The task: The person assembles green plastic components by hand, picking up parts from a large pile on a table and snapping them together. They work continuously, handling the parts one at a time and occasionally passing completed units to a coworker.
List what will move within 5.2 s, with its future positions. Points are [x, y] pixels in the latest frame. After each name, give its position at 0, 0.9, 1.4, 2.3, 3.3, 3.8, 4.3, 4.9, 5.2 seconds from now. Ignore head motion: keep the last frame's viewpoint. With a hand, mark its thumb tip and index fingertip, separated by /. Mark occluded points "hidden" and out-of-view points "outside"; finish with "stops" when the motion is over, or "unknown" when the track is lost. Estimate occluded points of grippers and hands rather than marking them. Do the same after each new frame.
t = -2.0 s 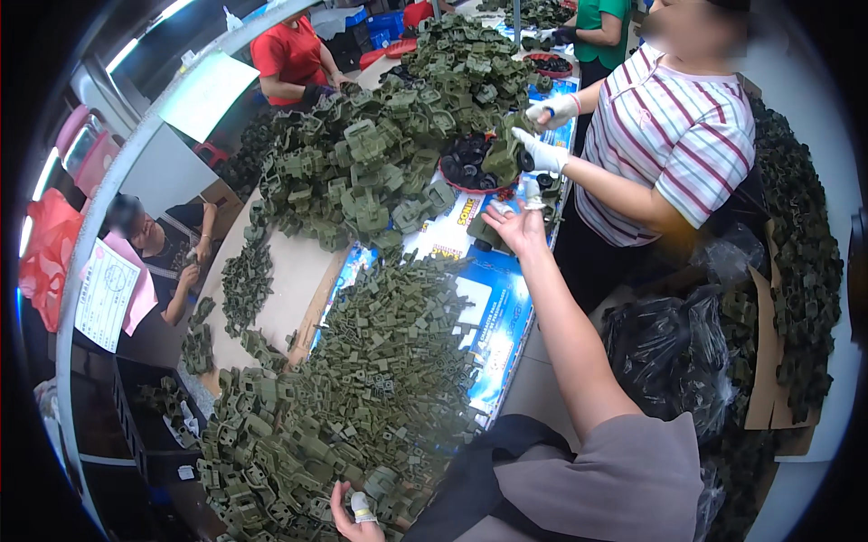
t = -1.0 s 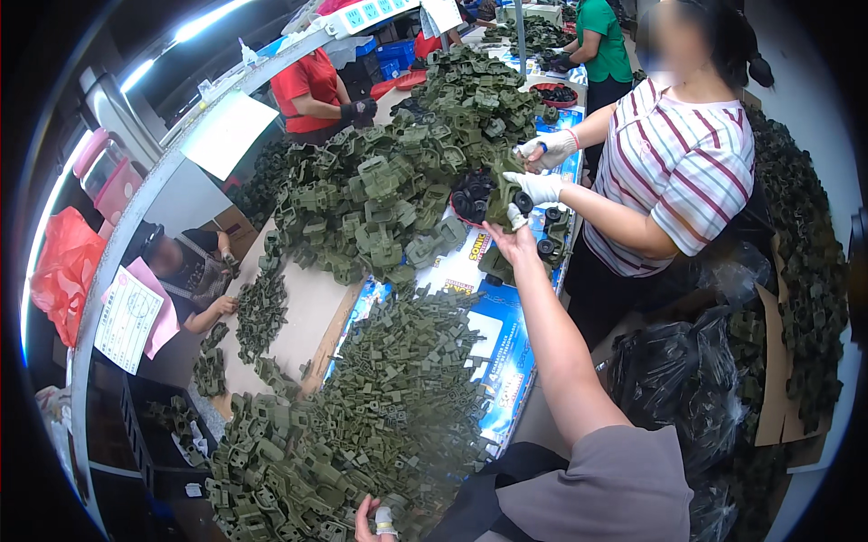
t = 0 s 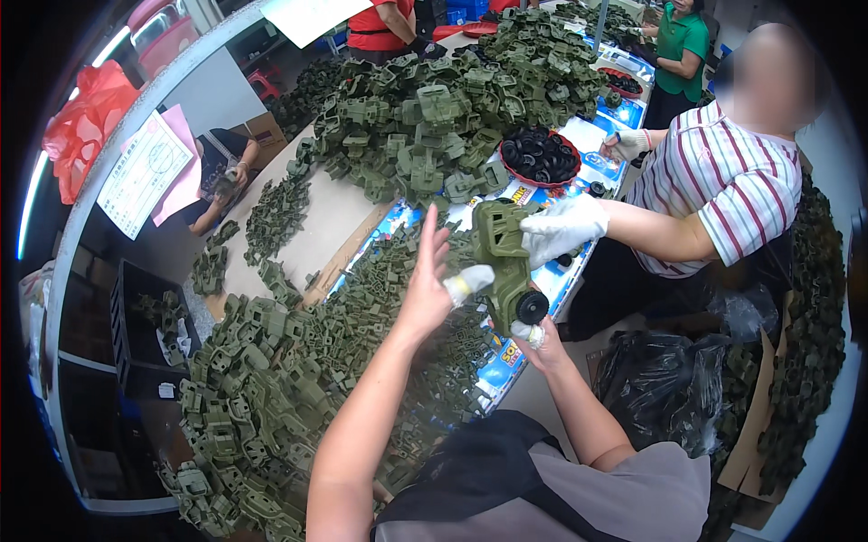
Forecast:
green toy jeep with black wheels: [506, 268] [451, 292] [427, 319] [419, 327] [409, 357] [408, 363] [406, 363] [397, 377] [398, 381]
left hand: [488, 275]/[428, 210] [449, 296]/[412, 239] [424, 322]/[383, 274] [390, 328]/[365, 284] [390, 350]/[353, 315] [393, 353]/[351, 321] [374, 348]/[334, 323] [348, 348]/[365, 329] [339, 353]/[362, 332]
right hand: [519, 323]/[520, 280] [475, 360]/[486, 299] [464, 375]/[468, 316] [464, 374]/[469, 325] [456, 396]/[447, 342] [456, 396]/[444, 355] [465, 383]/[444, 370] [610, 379]/[573, 330] outside/[608, 530]

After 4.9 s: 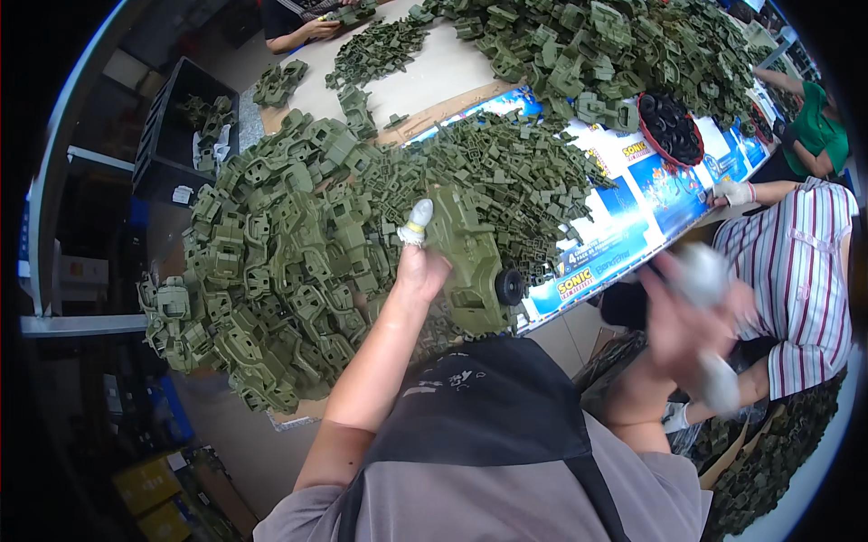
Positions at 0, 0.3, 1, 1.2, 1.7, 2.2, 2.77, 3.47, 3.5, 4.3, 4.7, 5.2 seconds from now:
green toy jeep with black wheels: [465, 257] [462, 263] [472, 276] [469, 283] [461, 300] [465, 267] [441, 229] [468, 274] [474, 276] [511, 296] [524, 296] [521, 295]
black toy wheel: hidden hidden hidden hidden hidden hidden [638, 102] [523, 225] [526, 228] [561, 252] [570, 259] [581, 253]
left hand: [422, 204]/[445, 192] [409, 206]/[439, 194] [430, 222]/[450, 199] [432, 228]/[448, 207] [448, 242]/[449, 226] [480, 269]/[437, 216] [430, 179]/[428, 174] [472, 224]/[467, 208] [475, 228]/[470, 211] [535, 262]/[526, 230] [548, 270]/[543, 233] [538, 277]/[527, 224]
right hand: [719, 362]/[712, 297] [713, 534]/[754, 504] [495, 238]/[498, 219] [492, 247]/[495, 232] [503, 276]/[504, 261] [514, 235]/[501, 218] [639, 116]/[638, 108] [530, 228]/[526, 209] [533, 234]/[530, 214] [553, 272]/[578, 237] [564, 280]/[576, 237] [571, 274]/[597, 236]

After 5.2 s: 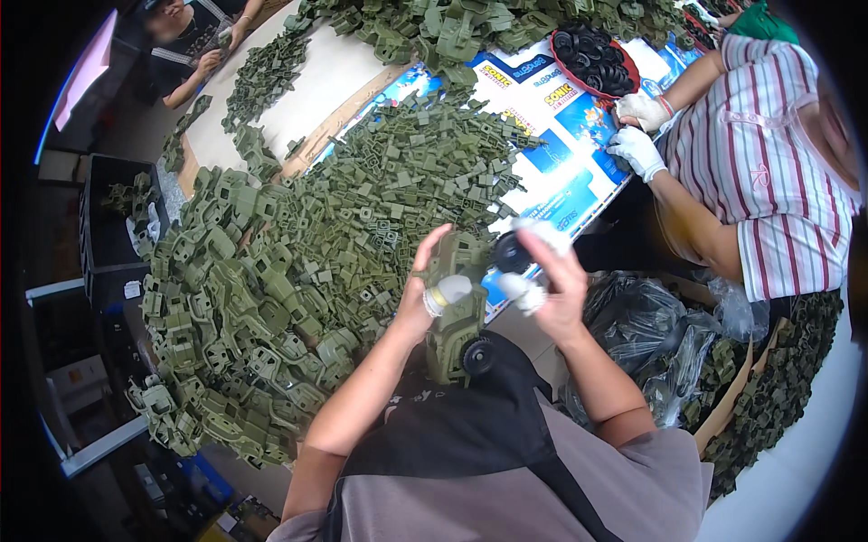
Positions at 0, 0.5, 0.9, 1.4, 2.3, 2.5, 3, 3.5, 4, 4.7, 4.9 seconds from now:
green toy jeep with black wheels: [457, 309] [431, 294] [409, 287] [408, 308] [411, 324] [397, 315] [407, 372] [404, 371] [398, 369] [405, 234] [529, 122]
black toy wheel: [513, 252] [572, 126] hidden hidden hidden hidden hidden hidden hidden hidden hidden
left hand: [471, 285]/[448, 225] [424, 262]/[403, 221] [402, 259]/[373, 218] [385, 288]/[370, 249] [396, 293]/[391, 266] [370, 287]/[371, 270] [381, 351]/[408, 325] [434, 380]/[400, 324] [402, 359]/[397, 320] [380, 223]/[355, 200] [410, 235]/[379, 204]
right hand: [506, 278]/[527, 228] [587, 117]/[565, 120] [494, 136]/[480, 132] [418, 282]/[417, 236] [417, 290]/[412, 235] [447, 357]/[437, 302] [411, 380]/[427, 369] [411, 384]/[427, 375] [398, 376]/[404, 366] [446, 284]/[445, 242] [549, 173]/[529, 168]

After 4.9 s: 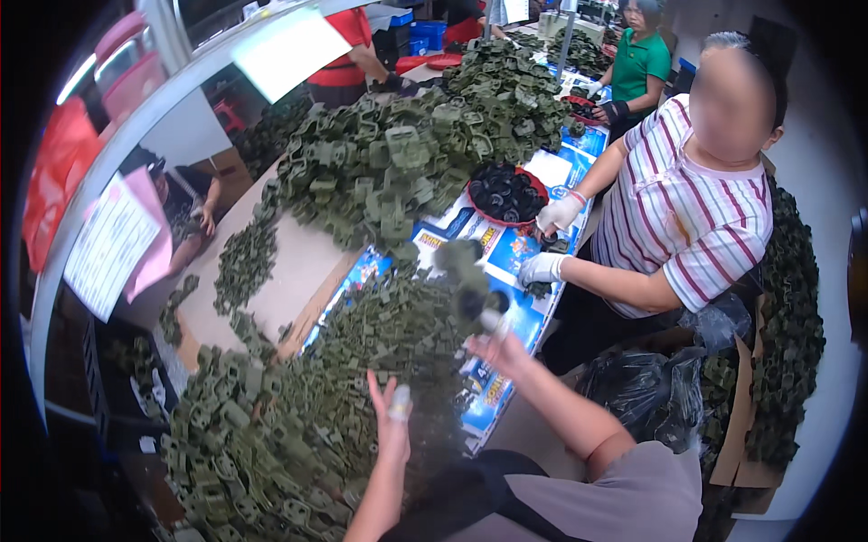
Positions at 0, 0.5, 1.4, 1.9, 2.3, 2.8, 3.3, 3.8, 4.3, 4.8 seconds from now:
green toy jeep with black wheels: [465, 282] [551, 180] [569, 182] [569, 182] [569, 182] [569, 182] hidden hidden hidden hidden
green plastic jeep body shell: hidden hidden hidden [281, 477] [258, 459] [359, 499] [350, 507] [361, 503] [380, 506] [393, 508]
green plastic jeep body shell: hidden hidden hidden hidden hidden [349, 486] [326, 489] stops
small green plastic part: hidden hidden hidden hidden hidden hidden [372, 362] [360, 391] [388, 466] [400, 472]
left hand: [398, 393]/[369, 374] [312, 446]/[296, 439] [329, 449]/[316, 437] [329, 512]/[293, 508] [296, 484]/[250, 482] [383, 514]/[351, 497] [331, 514]/[354, 489] [344, 500]/[344, 480] [390, 496]/[375, 466] [412, 504]/[389, 476]
right hand: [492, 316]/[477, 316] [551, 183]/[552, 189] [507, 189]/[505, 184] [409, 415]/[385, 401] [420, 372]/[406, 353] [411, 486]/[375, 445] [374, 363]/[369, 353] [371, 388]/[354, 381] [415, 459]/[385, 461] [427, 462]/[398, 468]

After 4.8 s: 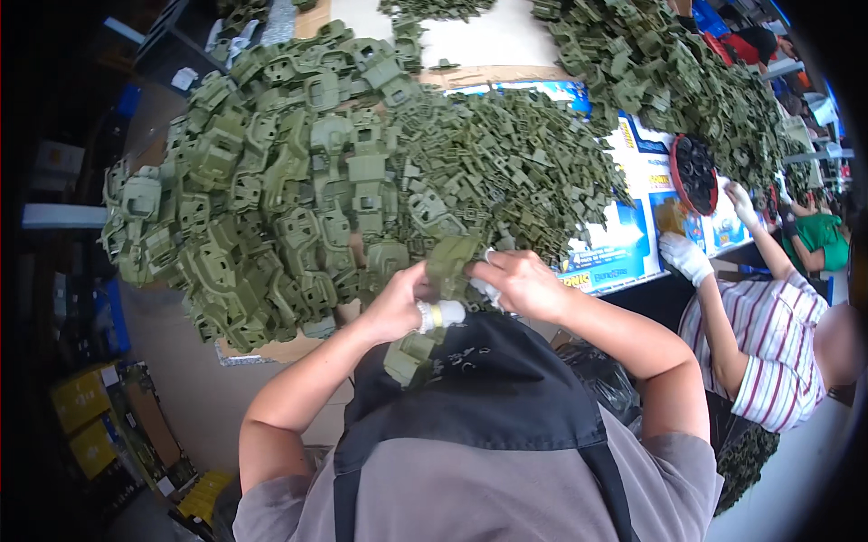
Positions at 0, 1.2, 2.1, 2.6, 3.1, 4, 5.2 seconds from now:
green plastic jeep body shell: [434, 305] [448, 325] [434, 251] [410, 253] [450, 251] [463, 306] [492, 250]
small green plastic part: [469, 274] [467, 323] hidden hidden hidden hidden hidden
left hand: [458, 316]/[457, 268] [457, 270]/[469, 265] [409, 252]/[379, 221] [421, 256]/[390, 227] [456, 271]/[386, 193] [460, 330]/[460, 233] [445, 304]/[389, 209]
right hand: [503, 287]/[475, 269] [502, 343]/[479, 338] [470, 280]/[469, 236] [455, 306]/[450, 256] [488, 288]/[494, 231] [503, 319]/[494, 283] [508, 251]/[512, 184]

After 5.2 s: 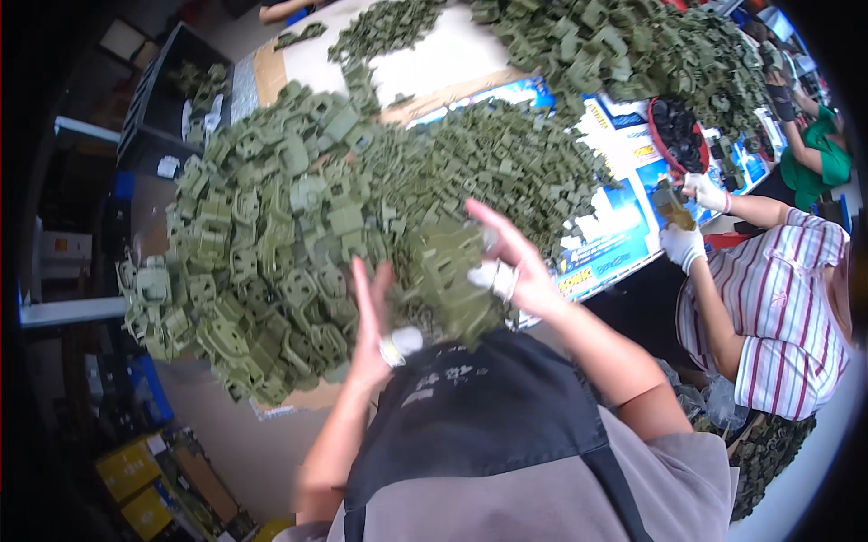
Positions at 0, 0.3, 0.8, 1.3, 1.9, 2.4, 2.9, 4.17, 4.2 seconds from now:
green plastic jeep body shell: [454, 280] [448, 319] [447, 319] [566, 85] hidden hidden hidden hidden hidden
green plastic jeep body shell: [342, 289] [342, 289] [342, 289] [342, 289] [342, 289] [395, 330] [370, 328] [311, 298] [316, 304]
small green plastic part: hidden hidden hidden hidden hidden hidden hidden [469, 229] [455, 252]
left hand: [427, 338]/[361, 261] [439, 336]/[420, 280] [428, 363]/[387, 289] [384, 303]/[325, 252] [397, 344]/[358, 309] [380, 364]/[348, 325] [388, 345]/[348, 310] [373, 301]/[379, 281] [384, 303]/[379, 280]
right hand: [471, 277]/[465, 210] [473, 325]/[443, 266] [500, 328]/[483, 276] [603, 117]/[595, 104] [576, 109]/[564, 93] [466, 329]/[439, 314] [397, 342]/[393, 277] [485, 216]/[478, 197] [468, 255]/[456, 237]

